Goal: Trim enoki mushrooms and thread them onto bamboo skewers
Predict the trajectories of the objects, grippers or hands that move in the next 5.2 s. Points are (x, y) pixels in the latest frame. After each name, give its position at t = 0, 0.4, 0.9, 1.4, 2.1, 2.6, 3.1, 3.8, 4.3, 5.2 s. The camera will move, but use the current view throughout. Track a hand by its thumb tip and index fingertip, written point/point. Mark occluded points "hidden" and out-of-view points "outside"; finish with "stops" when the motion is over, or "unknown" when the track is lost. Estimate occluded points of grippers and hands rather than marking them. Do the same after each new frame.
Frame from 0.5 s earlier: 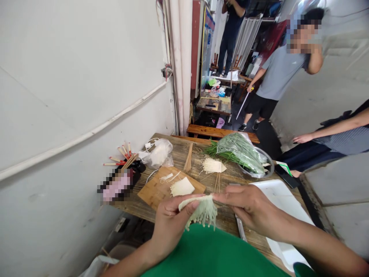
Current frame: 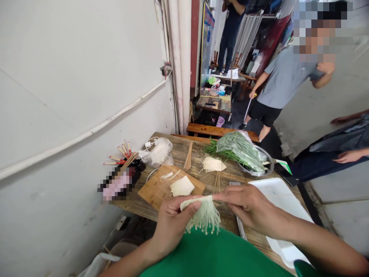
bamboo skewer of enoki mushrooms: (203, 212) (202, 212) (200, 206) (200, 208) (197, 201) (198, 207) (196, 211) (198, 214) (199, 215) (198, 207)
left hand: (198, 205)/(200, 198) (196, 204)/(200, 194) (191, 203)/(196, 194) (193, 205)/(198, 196) (192, 202)/(196, 193) (192, 215)/(197, 208) (184, 231)/(191, 224) (189, 230)/(196, 221) (195, 221)/(201, 215) (192, 200)/(196, 196)
right hand: (226, 202)/(210, 204) (222, 202)/(209, 202) (225, 200)/(211, 201) (223, 202)/(208, 203) (221, 199)/(207, 197) (226, 209)/(210, 205) (230, 223)/(209, 210) (228, 221)/(214, 217) (226, 218)/(212, 217) (220, 200)/(205, 201)

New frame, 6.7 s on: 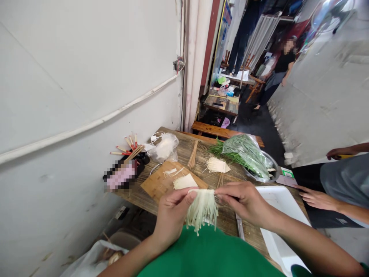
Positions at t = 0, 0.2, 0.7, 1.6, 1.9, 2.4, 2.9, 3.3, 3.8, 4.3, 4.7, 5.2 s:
bamboo skewer of enoki mushrooms: (202, 207) (200, 203) (199, 205) (195, 205) (195, 207) (196, 210) (197, 212) (197, 212) (194, 204) (195, 208) (196, 210) (193, 204)
left hand: (194, 195)/(197, 190) (192, 194)/(195, 187) (193, 195)/(195, 190) (185, 194)/(189, 186) (184, 195)/(189, 188) (187, 196)/(191, 188) (189, 196)/(193, 188) (189, 197)/(194, 189) (185, 193)/(191, 184) (187, 195)/(194, 187) (188, 195)/(196, 189) (186, 189)/(193, 184)
right hand: (222, 197)/(211, 196) (220, 195)/(210, 196) (220, 197)/(207, 201) (215, 195)/(205, 201) (217, 198)/(204, 203) (215, 199)/(201, 199) (214, 198)/(201, 199) (212, 196)/(202, 199) (212, 191)/(208, 200) (213, 194)/(204, 200) (212, 195)/(203, 200) (211, 192)/(201, 192)

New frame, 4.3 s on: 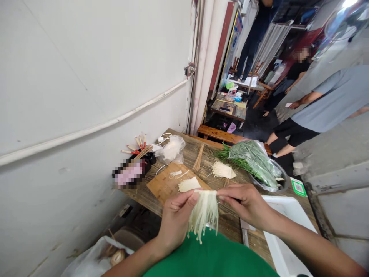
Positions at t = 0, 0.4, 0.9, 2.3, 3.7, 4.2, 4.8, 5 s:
bamboo skewer of enoki mushrooms: (205, 211) (205, 213) (202, 206) (208, 199) (211, 176) (216, 179) (215, 181) (211, 184)
left hand: (197, 197)/(203, 190) (198, 197)/(206, 192) (196, 191)/(202, 186) (211, 193)/(213, 188) (190, 172)/(195, 174) (192, 180)/(191, 178) (194, 181)/(194, 178) (195, 177)/(194, 175)
right hand: (223, 198)/(214, 203) (221, 199)/(212, 203) (221, 196)/(210, 195) (219, 196)/(210, 190) (210, 184)/(207, 184) (217, 188)/(213, 187) (218, 191)/(213, 190) (218, 196)/(214, 195)

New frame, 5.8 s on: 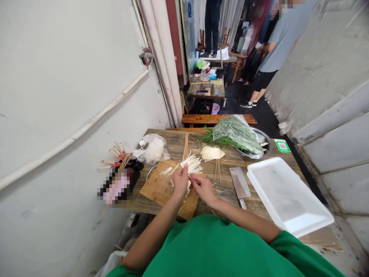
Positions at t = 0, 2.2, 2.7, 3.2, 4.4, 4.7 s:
right hand: (192, 179)/(188, 182) (187, 180)/(185, 183) stops

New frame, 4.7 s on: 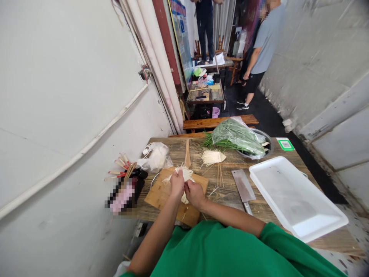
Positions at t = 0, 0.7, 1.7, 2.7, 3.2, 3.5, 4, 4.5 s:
bamboo skewer of enoki mushrooms: (185, 174) (184, 176) (187, 175) (184, 170) (182, 163) (180, 161) (194, 147) (210, 153)
right hand: (186, 186)/(185, 189) (192, 174)/(191, 180) (199, 169)/(197, 173) (199, 166)/(195, 167) (202, 157)/(199, 159) (207, 155)/(208, 158) (221, 154)/(220, 155) (219, 164)/(218, 166)

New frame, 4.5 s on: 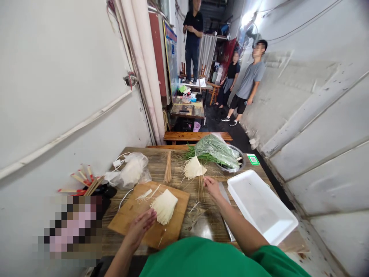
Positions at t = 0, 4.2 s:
left hand: (152, 214)/(154, 211) (179, 190)/(167, 185)

